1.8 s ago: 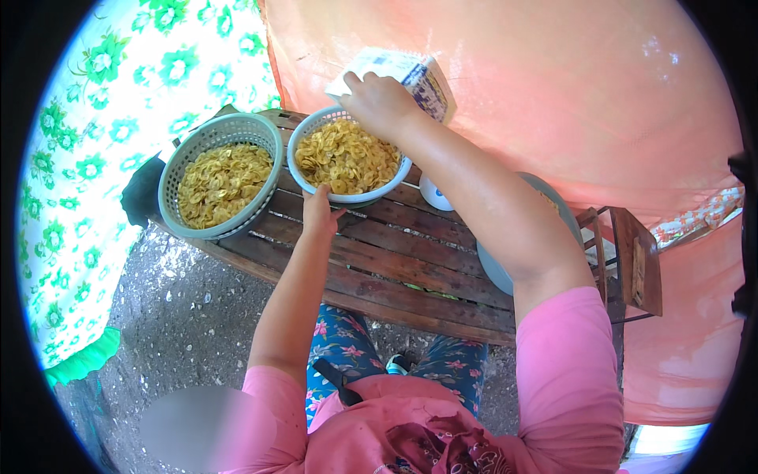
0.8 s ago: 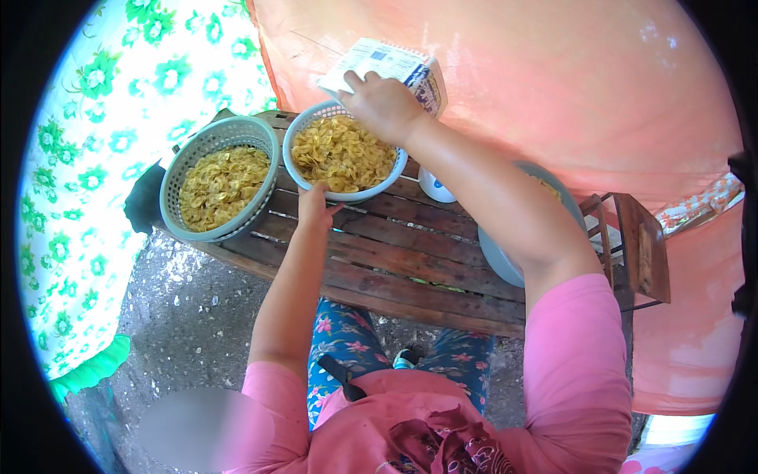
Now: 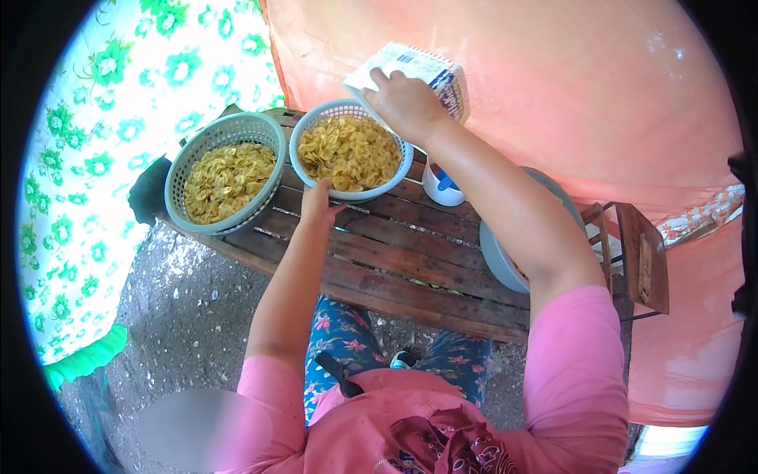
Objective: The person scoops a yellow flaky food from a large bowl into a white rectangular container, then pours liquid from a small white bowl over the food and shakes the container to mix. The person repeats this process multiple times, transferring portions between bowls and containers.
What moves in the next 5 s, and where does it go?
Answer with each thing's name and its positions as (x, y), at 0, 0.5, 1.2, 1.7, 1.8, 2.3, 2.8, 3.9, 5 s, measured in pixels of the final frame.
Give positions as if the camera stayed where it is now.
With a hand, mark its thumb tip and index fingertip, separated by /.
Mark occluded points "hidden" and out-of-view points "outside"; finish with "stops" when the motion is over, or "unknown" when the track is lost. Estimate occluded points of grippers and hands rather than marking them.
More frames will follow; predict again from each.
white rectangular plastic container: (415, 81) (433, 228) (439, 245) stops
handful of yellow banana chips: hidden hidden (528, 257) (525, 254) (527, 253) (551, 237) (525, 204) (430, 245) (430, 245)
handful of yellow banana chips: hidden hidden hidden hidden hidden hidden hidden (524, 251) (551, 231)
left hand: (329, 179)/(322, 175) (361, 231)/(365, 216) (519, 255)/(513, 213) (507, 272)/(522, 231) (512, 271)/(526, 233) (538, 248)/(544, 226) (509, 221)/(516, 189) (513, 274)/(515, 226) (540, 247)/(542, 217)
right hand: (385, 104)/(377, 95) (485, 237)/(490, 204) (525, 275)/(546, 252) (506, 280)/(532, 241) (510, 275)/(532, 239) (533, 255)/(539, 231) (505, 230)/(510, 196) (515, 266)/(540, 245) (543, 241)/(551, 220)

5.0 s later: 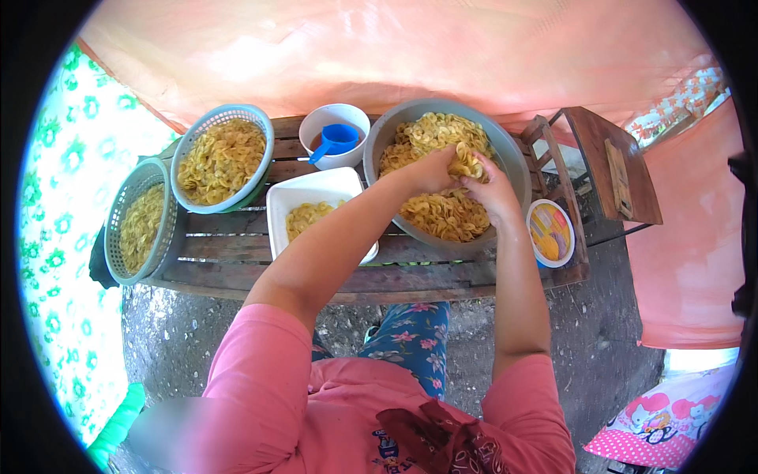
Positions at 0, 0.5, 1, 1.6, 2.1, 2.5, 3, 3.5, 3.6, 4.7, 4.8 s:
small round white bowl: (334, 135) (334, 135) (334, 135) (343, 126) (320, 119) (301, 145) (302, 151) (302, 145) (303, 143) (324, 139) (324, 139)
blue plastic scoop: (336, 140) (336, 140) (336, 140) (327, 134) (327, 97) (317, 148) (324, 153) (326, 154) (327, 153) (329, 145) (329, 145)
handful of yellow banana chips: (467, 164) (359, 155) (322, 232) hidden hidden hidden hidden hidden hidden hidden hidden
left hand: (458, 186)/(456, 151) (355, 175)/(348, 145) (313, 171)/(305, 177) (319, 153)/(318, 154) (276, 122)/(280, 122) (257, 151)/(258, 136) (261, 155)/(260, 136) (259, 151)/(257, 128) (259, 149)/(257, 126) (303, 157)/(288, 147) (283, 202)/(261, 182)
right hand: (461, 179)/(468, 151) (356, 175)/(362, 137) (336, 176)/(334, 171) (344, 137)/(347, 137) (365, 123)/(356, 111) (359, 187)/(348, 171) (368, 198)/(353, 180) (370, 201)/(356, 183) (369, 198)/(357, 181) (366, 242)/(371, 215) (368, 237)/(373, 206)

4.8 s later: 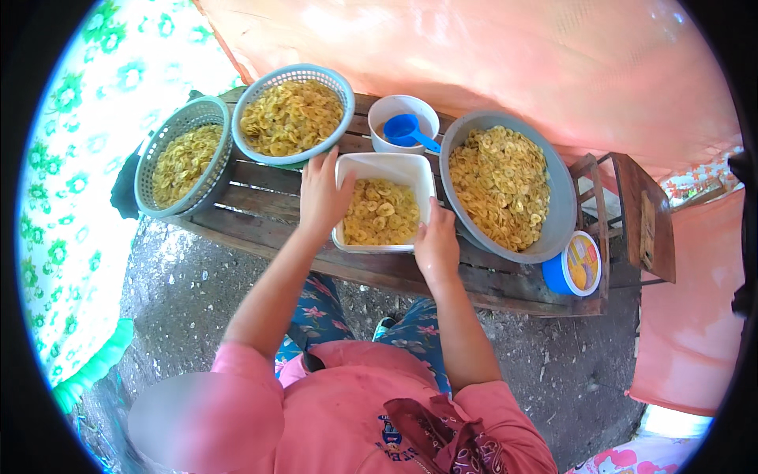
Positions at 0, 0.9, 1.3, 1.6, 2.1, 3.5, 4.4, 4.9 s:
white rectangular plastic container: (383, 203) (382, 214) (384, 210) (391, 202) (397, 206) (384, 211) (372, 202) (376, 205)
left hand: (350, 173)/(333, 147) (335, 214)/(338, 195) (334, 223)/(324, 191) (338, 217)/(337, 190) (339, 217)/(339, 190) (337, 217)/(337, 193) (315, 216)/(317, 188) (320, 220)/(316, 194)
right hand: (423, 226)/(435, 199) (434, 230)/(442, 198) (436, 231)/(448, 201) (442, 228)/(452, 198) (442, 232)/(456, 203) (432, 230)/(442, 203) stops

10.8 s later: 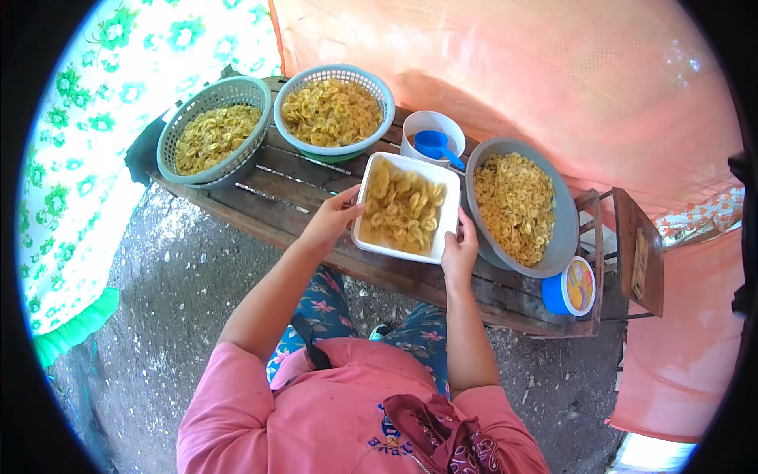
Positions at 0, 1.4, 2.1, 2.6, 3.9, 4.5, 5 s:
white rectangular plastic container: (406, 207) (412, 204) (410, 201) (406, 204) (410, 198) (412, 194) (411, 191)

